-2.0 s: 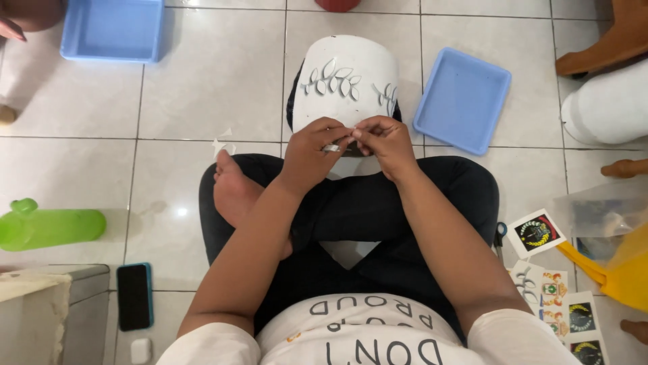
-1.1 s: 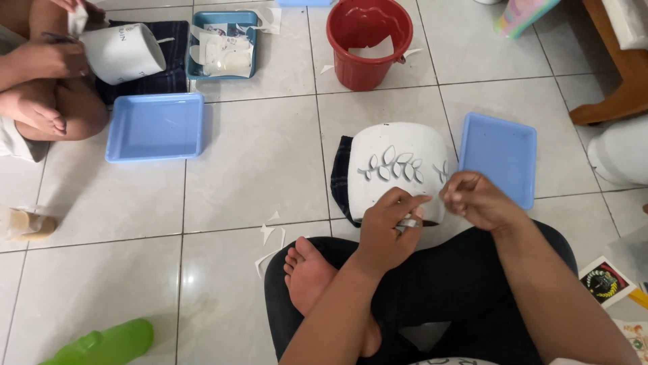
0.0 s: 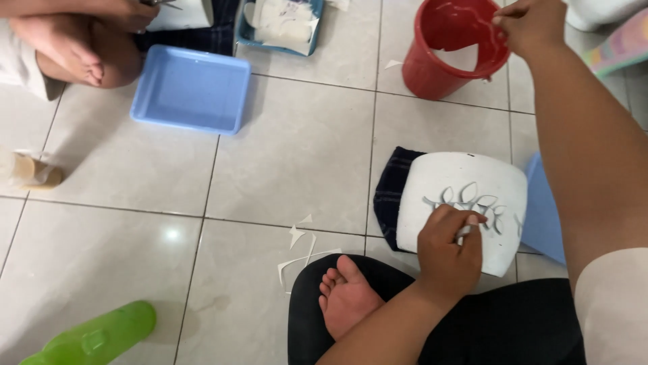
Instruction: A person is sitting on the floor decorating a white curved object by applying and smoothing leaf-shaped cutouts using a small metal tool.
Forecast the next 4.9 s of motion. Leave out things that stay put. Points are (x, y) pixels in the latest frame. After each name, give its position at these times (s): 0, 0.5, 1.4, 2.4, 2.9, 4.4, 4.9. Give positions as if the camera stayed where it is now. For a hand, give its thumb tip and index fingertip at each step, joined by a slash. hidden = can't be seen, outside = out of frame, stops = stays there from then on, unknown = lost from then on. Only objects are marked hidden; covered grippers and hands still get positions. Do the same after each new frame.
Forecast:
white vase with leaf pattern: (464, 208) (464, 208) (480, 207) stops
small metal tool: (464, 231) (452, 229) (466, 228) (490, 243) stops
left hand: (470, 220)/(484, 218) (459, 213)/(474, 217) (467, 242)/(464, 222) (466, 253)/(485, 238) (468, 254)/(483, 238) stops

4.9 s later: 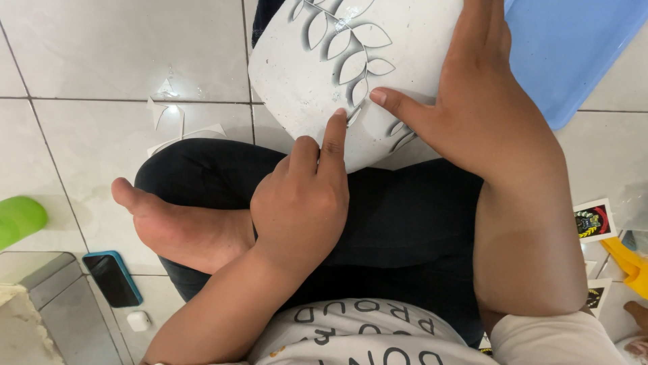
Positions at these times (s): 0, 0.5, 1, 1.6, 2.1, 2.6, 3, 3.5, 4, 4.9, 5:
white vase with leaf pattern: (354, 59) (353, 61) (354, 62) (355, 63) (356, 64) (356, 65) (356, 66) (356, 66) (360, 65) (371, 70) (371, 70)
left hand: (313, 145)/(337, 113) (306, 154)/(337, 112) (307, 152)/(338, 113) (304, 161)/(340, 114) (305, 161)/(339, 115) (296, 159)/(337, 117) (301, 154)/(333, 119) (299, 160)/(339, 122) (300, 152)/(334, 120) (315, 148)/(332, 121) (314, 150)/(332, 119)
right hand: (373, 94)/outside (373, 95)/outside (375, 96)/outside (377, 96)/outside (382, 93)/outside (384, 90)/outside (384, 90)/outside (383, 92)/(459, 1) (389, 82)/outside (392, 111)/(475, 72) (393, 111)/(477, 72)

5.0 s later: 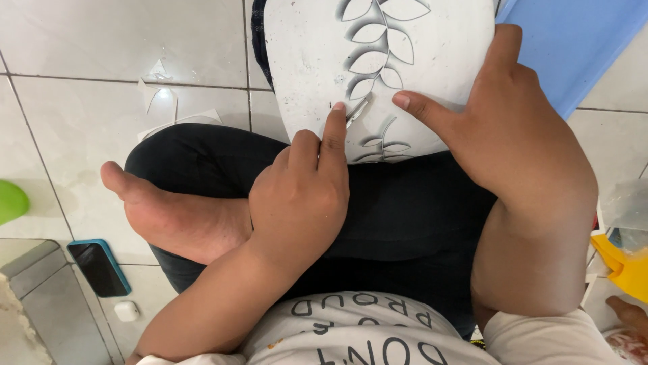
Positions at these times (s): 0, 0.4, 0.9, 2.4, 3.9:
left hand: (317, 137)/(336, 106) (316, 141)/(336, 106) (312, 144)/(337, 105) (319, 142)/(336, 112) (326, 141)/(337, 123)

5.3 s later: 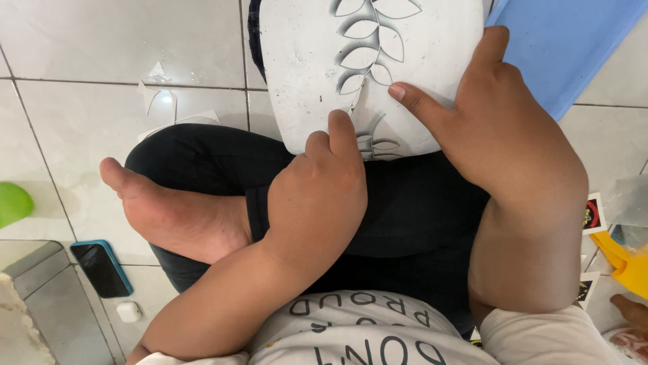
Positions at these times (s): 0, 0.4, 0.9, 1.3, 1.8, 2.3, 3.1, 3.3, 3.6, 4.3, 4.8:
small metal tool: (354, 105) (353, 109) (352, 113) (350, 115) (351, 118) (349, 117) (364, 75) (366, 81) (374, 82) stops
left hand: (320, 148)/(332, 119) (322, 146)/(332, 124) (323, 145)/(331, 128) (321, 149)/(329, 131) (323, 149)/(330, 136) (332, 145)/(330, 133) (302, 94)/(351, 67) (305, 102)/(353, 76) (310, 103)/(360, 75) (318, 101)/(363, 74) (317, 96)/(352, 79)
right hand: (398, 87)/(473, 74) (398, 86)/(474, 74) (400, 87)/(476, 75) (401, 84)/(476, 75) (403, 84)/(477, 75) (404, 82)/(474, 66) (404, 59)/outside (401, 72)/outside (402, 69)/outside (398, 72)/outside (397, 71)/outside

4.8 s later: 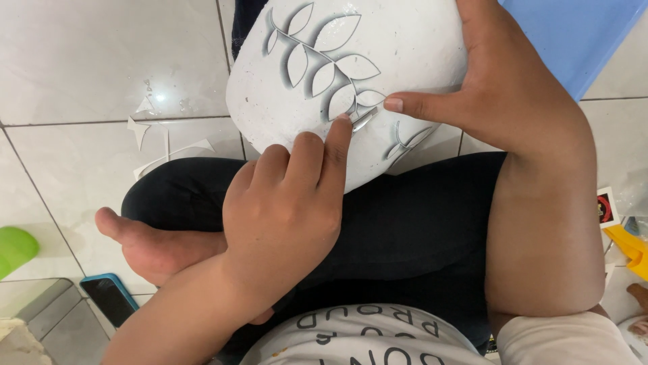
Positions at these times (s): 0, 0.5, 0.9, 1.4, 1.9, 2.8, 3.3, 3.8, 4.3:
small metal tool: (357, 124) (352, 124) (346, 122) (339, 121) (338, 121) (342, 128) (334, 123) (339, 124) (346, 130)
left hand: (300, 144)/(336, 121) (303, 132)/(326, 129) (293, 125)/(318, 130) (278, 128)/(311, 130) (278, 131)/(311, 132) (286, 147)/(319, 130) (269, 155)/(312, 122) (279, 153)/(316, 124) (295, 144)/(324, 132)

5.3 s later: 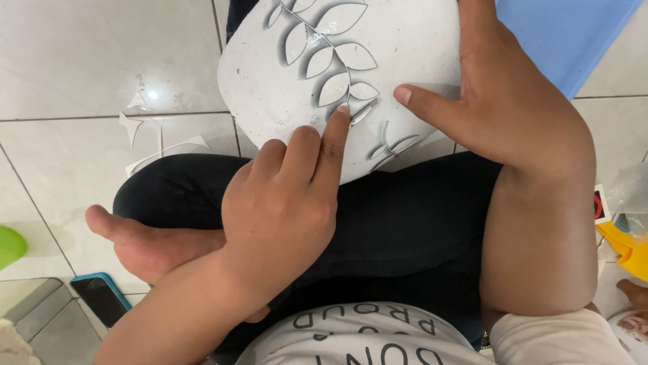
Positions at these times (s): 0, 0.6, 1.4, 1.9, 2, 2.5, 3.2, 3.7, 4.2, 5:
white vase with leaf pattern: (340, 67) (339, 67) (339, 67) (340, 66) (340, 65) (339, 64) (336, 61) (338, 63) (338, 73) (336, 90)
small metal tool: (356, 117) (360, 114) (359, 114) (356, 116) (354, 117) (356, 124) (358, 116) (291, 118) (199, 79) (184, 82)
left hand: (298, 142)/(339, 108) (301, 139)/(342, 106) (300, 141)/(341, 107) (299, 139)/(335, 112) (300, 139)/(333, 114) (296, 147)/(339, 117) (294, 144)/(344, 104) (269, 128)/(277, 100) (205, 87)/(207, 74) (197, 80)/(194, 123)
right hand: (397, 88)/outside (389, 95)/outside (387, 93)/outside (390, 91)/outside (389, 90)/outside (390, 90)/outside (386, 88)/outside (359, 92)/outside (356, 103)/outside (397, 61)/outside

